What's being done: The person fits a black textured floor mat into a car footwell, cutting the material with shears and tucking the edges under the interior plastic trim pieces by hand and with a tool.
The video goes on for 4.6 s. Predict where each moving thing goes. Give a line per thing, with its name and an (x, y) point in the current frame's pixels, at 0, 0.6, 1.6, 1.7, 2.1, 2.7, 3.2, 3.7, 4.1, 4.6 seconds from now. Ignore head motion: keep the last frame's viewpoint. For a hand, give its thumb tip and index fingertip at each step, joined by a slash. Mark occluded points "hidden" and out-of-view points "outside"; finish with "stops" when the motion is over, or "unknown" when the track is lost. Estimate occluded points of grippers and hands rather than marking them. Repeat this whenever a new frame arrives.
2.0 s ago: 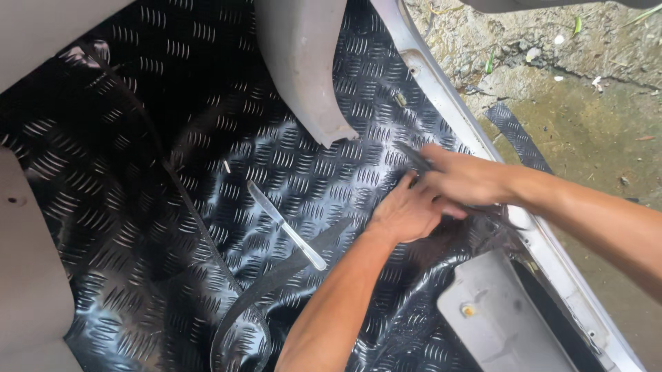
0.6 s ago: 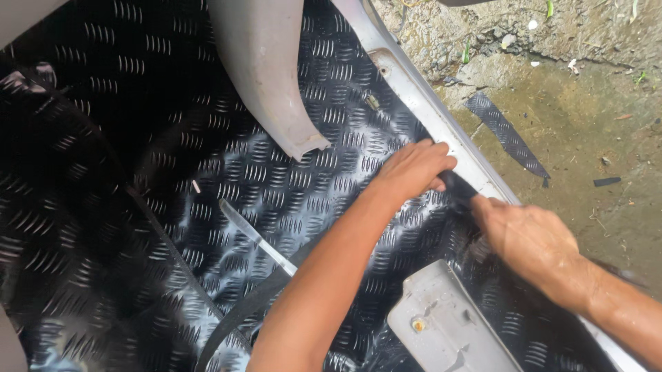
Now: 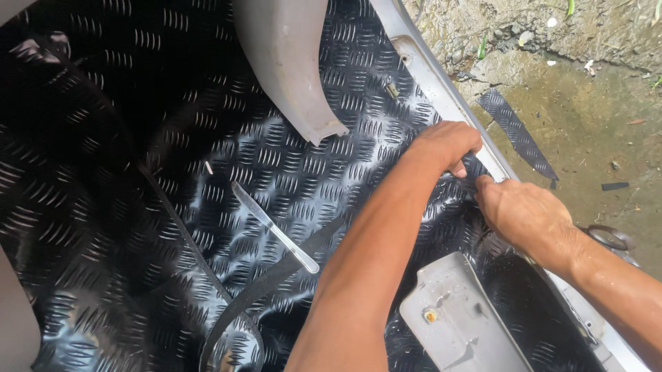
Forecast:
metal shears: (574, 225) (543, 230) (536, 231) (537, 232) (527, 227) (530, 231) (525, 194) (499, 181) (508, 183) (505, 182)
left hand: (452, 168)/(469, 154) (455, 165)/(471, 148) (455, 162)/(465, 152) (454, 164)/(463, 153) (457, 168)/(467, 150) (458, 167)/(465, 154) (434, 191)/(450, 175) (437, 194)/(450, 172) (440, 195)/(451, 171) (438, 196)/(459, 169)
right hand: (480, 196)/(492, 197) (472, 195)/(480, 193) (466, 190)/(479, 195) (466, 189)/(480, 193) (461, 182)/(472, 187) (465, 189)/(475, 192) (466, 175)/(486, 166) (466, 169)/(484, 160) (464, 174)/(490, 168) (462, 172)/(486, 165)

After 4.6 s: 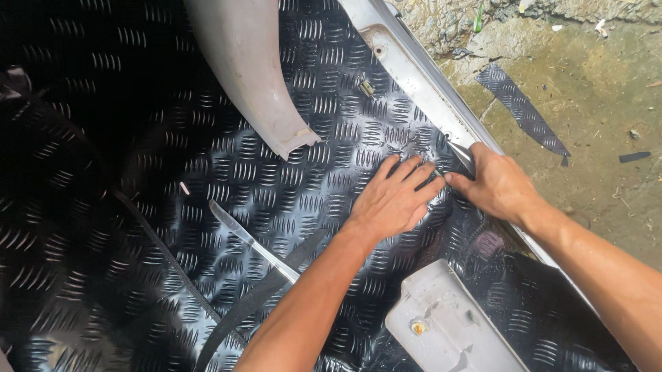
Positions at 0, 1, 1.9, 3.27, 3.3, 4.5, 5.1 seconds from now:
metal shears: (494, 186) (529, 187) (517, 182) (511, 196) (512, 197) hidden (469, 164)
black diamond-pattern floor mat: (277, 217) (279, 215) (277, 215) (283, 217) (282, 217) (268, 223) (258, 227)
left hand: (422, 205)/(441, 177) (419, 206)/(433, 183) (427, 173)/(421, 100) (428, 193)/(427, 155) (428, 197)/(428, 160) outside outside
right hand: (449, 177)/(475, 168) (448, 187)/(467, 135) (447, 185)/(465, 148) (445, 184)/(462, 159) (445, 183)/(462, 160) (429, 162)/(455, 153) (424, 157)/(442, 151)

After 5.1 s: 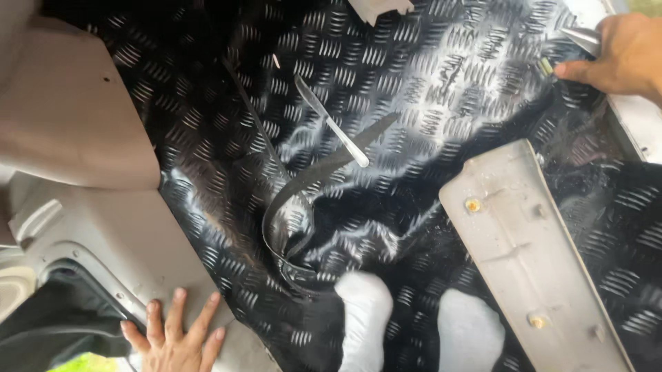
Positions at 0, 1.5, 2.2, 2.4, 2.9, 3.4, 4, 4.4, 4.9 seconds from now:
metal shears: (621, 57) outside outside outside (646, 127) (659, 162) (593, 133) (589, 135) (585, 133)
black diamond-pattern floor mat: (357, 119) (390, 88) (390, 105) (390, 96) (366, 87) (361, 81) (368, 79) stops
left hand: (226, 319)/(215, 286) (343, 64)/(350, 40) (414, 89)/(453, 55) (457, 77)/(505, 38) (463, 112)/(526, 54) (489, 104)/(531, 53) (487, 109)/(539, 58) (482, 113)/(538, 54) (496, 127)/(539, 50)
right hand: (557, 47)/(585, 44) (584, 52)/(630, 36) (576, 69)/(606, 65) (575, 74)/(603, 71) (565, 84)/(600, 80) (578, 115)/(601, 117) (542, 86)/(566, 76) (545, 87)/(561, 78) (540, 91)/(559, 78)

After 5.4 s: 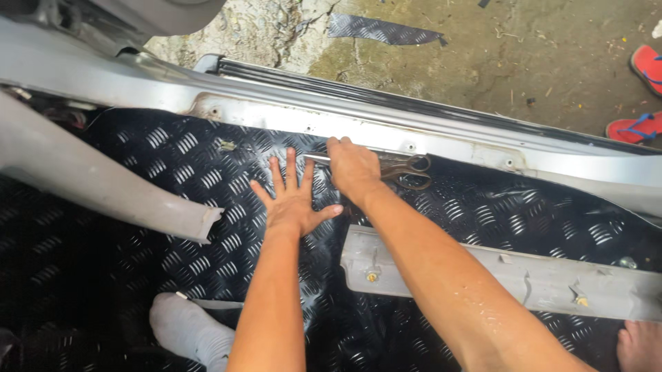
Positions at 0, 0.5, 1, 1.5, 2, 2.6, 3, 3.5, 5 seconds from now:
metal shears: (378, 166) (376, 166) (376, 165) (375, 165) (381, 161) (513, 179) (513, 200) (499, 145) (623, 280)
black diamond-pattern floor mat: (233, 269) (240, 271) (239, 270) (237, 269) (235, 272) (232, 267) (236, 260) (235, 266) (250, 263)
right hand: (337, 173)/(335, 150) (338, 167)/(333, 150) (337, 168)/(332, 150) (338, 167)/(331, 151) (333, 175)/(334, 157) (463, 202)/(434, 183) (472, 216)/(431, 183) (433, 171)/(441, 156) (546, 267)/(540, 227)

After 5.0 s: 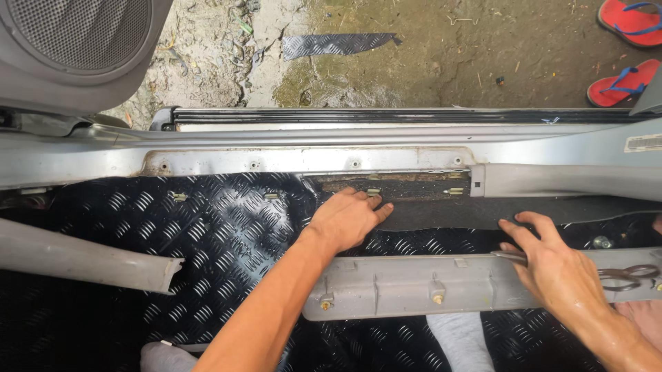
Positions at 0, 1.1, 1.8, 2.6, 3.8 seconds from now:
metal shears: (590, 273) (534, 185) (533, 202) (514, 229) (326, 333)
black diamond-pattern floor mat: (212, 300) (220, 293) (228, 294) (222, 283) (176, 370)
left hand: (364, 219)/(390, 204) (450, 207)/(456, 193) (381, 198)/(405, 186) (378, 209)/(388, 203) (160, 292)/(147, 274)
right hand: (514, 264)/(506, 223) (459, 177)/(471, 154) (453, 183)/(473, 166) (429, 217)/(432, 212) (257, 340)/(241, 314)

